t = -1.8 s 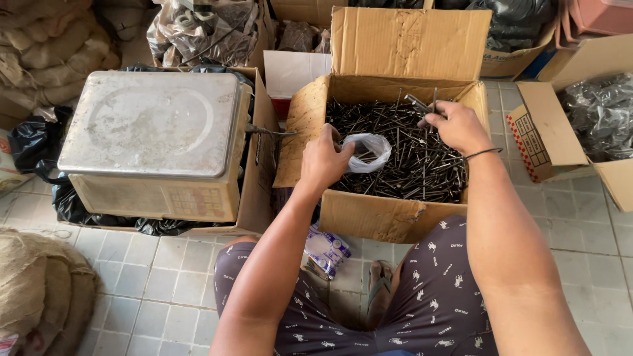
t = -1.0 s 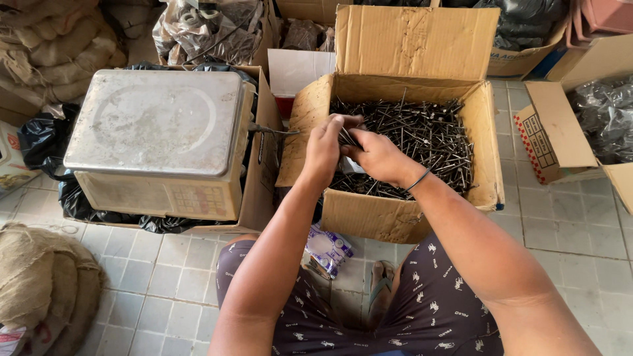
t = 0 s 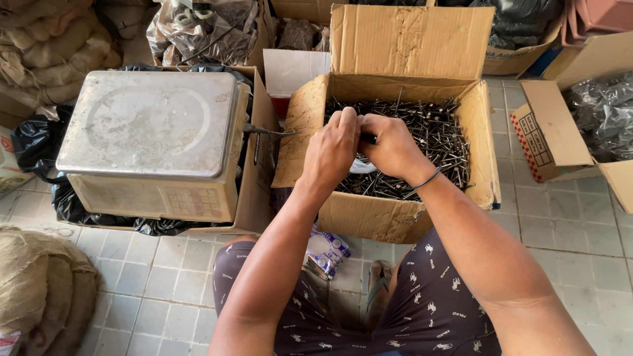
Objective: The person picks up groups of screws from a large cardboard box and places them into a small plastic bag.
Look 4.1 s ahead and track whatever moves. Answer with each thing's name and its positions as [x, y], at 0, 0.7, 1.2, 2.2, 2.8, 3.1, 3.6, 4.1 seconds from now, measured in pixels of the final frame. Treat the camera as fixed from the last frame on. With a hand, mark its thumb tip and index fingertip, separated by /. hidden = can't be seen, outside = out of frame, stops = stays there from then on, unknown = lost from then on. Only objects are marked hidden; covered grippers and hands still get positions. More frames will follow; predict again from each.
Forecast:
bunch of dark screws: hidden hidden hidden hidden [381, 122] [376, 113] [371, 101] [396, 126]
left hand: [361, 123]/[352, 128] [350, 149]/[336, 146] [340, 149]/[336, 146] [355, 137]/[347, 139] [368, 127]/[361, 106] [369, 125]/[384, 124] [359, 116]/[369, 137] [351, 140]/[335, 137]
right hand: [352, 140]/[353, 139] [354, 146]/[359, 140] [358, 155]/[362, 150] [417, 129]/[418, 136] [385, 120]/[384, 105] [378, 104]/[380, 95] [369, 105]/[355, 100] [392, 136]/[402, 133]

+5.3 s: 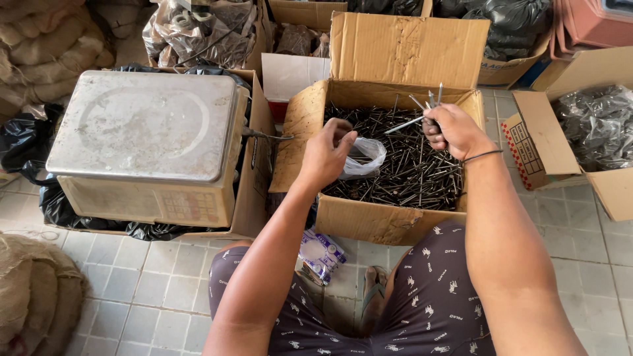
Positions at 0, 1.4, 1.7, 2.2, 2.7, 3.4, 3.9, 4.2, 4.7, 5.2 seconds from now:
bunch of dark screws: [425, 115] [336, 135] [342, 139] [341, 131] [349, 133] [369, 132] [374, 133] [372, 135] hidden hidden
left hand: [355, 132]/[351, 127] [323, 104]/[332, 89] [340, 110]/[360, 119] [326, 110]/[337, 115] [347, 114]/[340, 128] [356, 130]/[356, 137] [362, 133]/[363, 134] [357, 128]/[338, 123] [348, 152]/[338, 139] [347, 151]/[340, 139]
right hand: [423, 113]/[429, 123] [329, 150]/[331, 154] [329, 156]/[331, 160] [341, 137]/[337, 141] [352, 133]/[350, 132] [352, 145]/[354, 142] [359, 138]/[363, 141] [358, 146]/[367, 146] [358, 151]/[363, 153] [394, 136]/[392, 140]

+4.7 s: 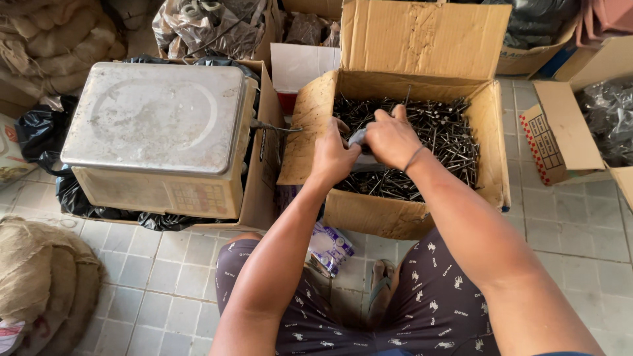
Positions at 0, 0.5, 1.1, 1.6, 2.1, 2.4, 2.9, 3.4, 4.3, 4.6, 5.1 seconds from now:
small translucent plastic bag: [363, 150] [380, 148] [381, 147] [373, 148] [372, 147] [373, 146] [372, 161] stops
bunch of dark screws: hidden hidden hidden hidden hidden [409, 130] [428, 86] [357, 133] [367, 134] [375, 133] [369, 134]
left hand: [357, 145]/[347, 131] [356, 144]/[348, 131] [350, 143]/[342, 130] [346, 142]/[342, 132] [346, 141]/[341, 131] [348, 143]/[343, 133] [362, 116]/[340, 104] [337, 101]/[359, 101] [372, 127]/[365, 140] [365, 115]/[362, 130] [369, 129]/[371, 142]
right hand: [367, 143]/[372, 146] [405, 128]/[403, 132] [395, 150]/[395, 143] [399, 151]/[400, 148] [396, 147]/[398, 146] [423, 133]/[423, 136] [425, 93]/[419, 104] [343, 132]/[361, 143] [352, 153]/[361, 136] [385, 90]/[369, 110] [369, 107]/[368, 124]

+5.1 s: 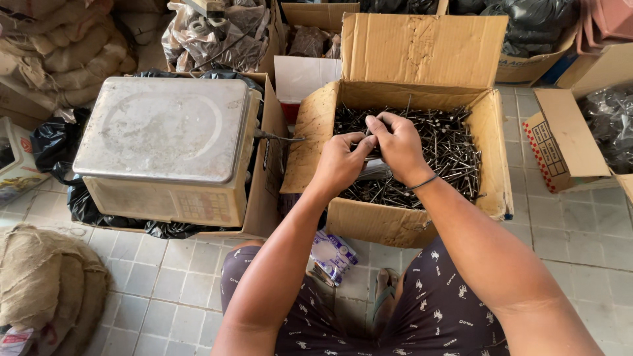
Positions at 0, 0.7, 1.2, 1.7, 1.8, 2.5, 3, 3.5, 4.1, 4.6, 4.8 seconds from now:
small translucent plastic bag: [374, 169] [374, 169] [374, 169] [374, 169] [374, 169] [360, 164] [356, 160] [365, 158] [368, 161] [361, 163] [360, 163]
bunch of dark screws: [370, 141] [351, 142] [359, 143] [370, 141] [368, 144] [367, 145] hidden hidden hidden hidden hidden
left hand: [370, 137]/[372, 150] [353, 122]/[348, 131] [356, 121]/[350, 131] [364, 123]/[355, 131] [365, 123]/[354, 131] [350, 147]/[343, 153] [351, 147]/[347, 150] [353, 142]/[351, 146] [355, 147]/[346, 147] [359, 149]/[348, 146] [360, 149]/[350, 146]
right hand: [370, 115]/[369, 132] [358, 154]/[363, 150] [360, 146]/[358, 138] [361, 140]/[362, 140] [360, 141]/[362, 143] [359, 152]/[363, 149] [371, 146]/[376, 150] [387, 155]/[382, 155] [421, 165]/[415, 150] [426, 160]/[424, 166] [426, 160]/[424, 166]

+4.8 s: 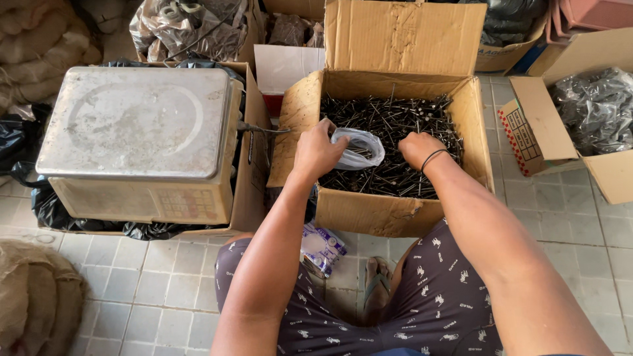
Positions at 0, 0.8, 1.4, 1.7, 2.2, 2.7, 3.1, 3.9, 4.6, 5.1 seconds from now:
small translucent plastic bag: [357, 149] [365, 147] [378, 188] [378, 188] [378, 188] [378, 188] [378, 188] [378, 188] [378, 188] [353, 174]
bunch of dark screws: hidden [411, 151] [405, 101] [362, 118] [335, 138] [351, 138] [361, 144] [360, 148] [365, 144] [357, 159]
left hand: [348, 139]/[338, 136] [343, 142]/[337, 135] [355, 117]/[345, 114] [324, 115]/[346, 110] [312, 109]/[334, 105] [345, 116]/[355, 103] [357, 118]/[369, 124] [350, 129]/[344, 133] [357, 118]/[350, 122] [337, 164]/[322, 159]
right hand: [411, 149]/[409, 154] [420, 145]/[423, 145] [411, 114]/[405, 110] [369, 127]/[359, 125] [342, 158]/[348, 154] [350, 152]/[351, 151] [357, 150]/[354, 145] [358, 152]/[358, 151] [355, 154]/[355, 146] [351, 164]/[359, 161]

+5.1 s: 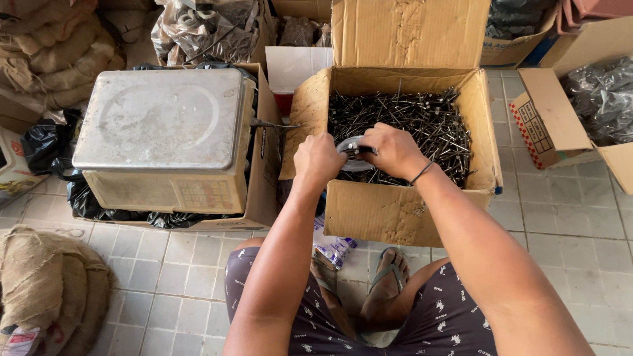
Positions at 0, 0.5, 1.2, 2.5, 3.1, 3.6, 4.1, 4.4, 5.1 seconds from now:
small translucent plastic bag: [354, 156] [343, 150] [359, 143] [366, 143] [355, 141] [357, 141] [369, 136] stops
bunch of dark screws: hidden hidden hidden hidden hidden hidden [417, 144] [421, 126] [376, 131]
left hand: [343, 155]/[329, 151] [342, 155]/[334, 155] [341, 143]/[335, 137] [347, 134]/[347, 139] [342, 135]/[332, 133] [343, 136]/[334, 136] [331, 119]/[327, 118] [367, 124]/[366, 122] [356, 114]/[366, 117]
right hand: [357, 154]/[364, 152] [354, 145]/[359, 148] [379, 126]/[380, 115] [417, 163]/[416, 166] [413, 166]/[415, 167] [417, 169]/[419, 172] [432, 143]/[430, 150] [430, 133]/[429, 139] [376, 137]/[373, 151]

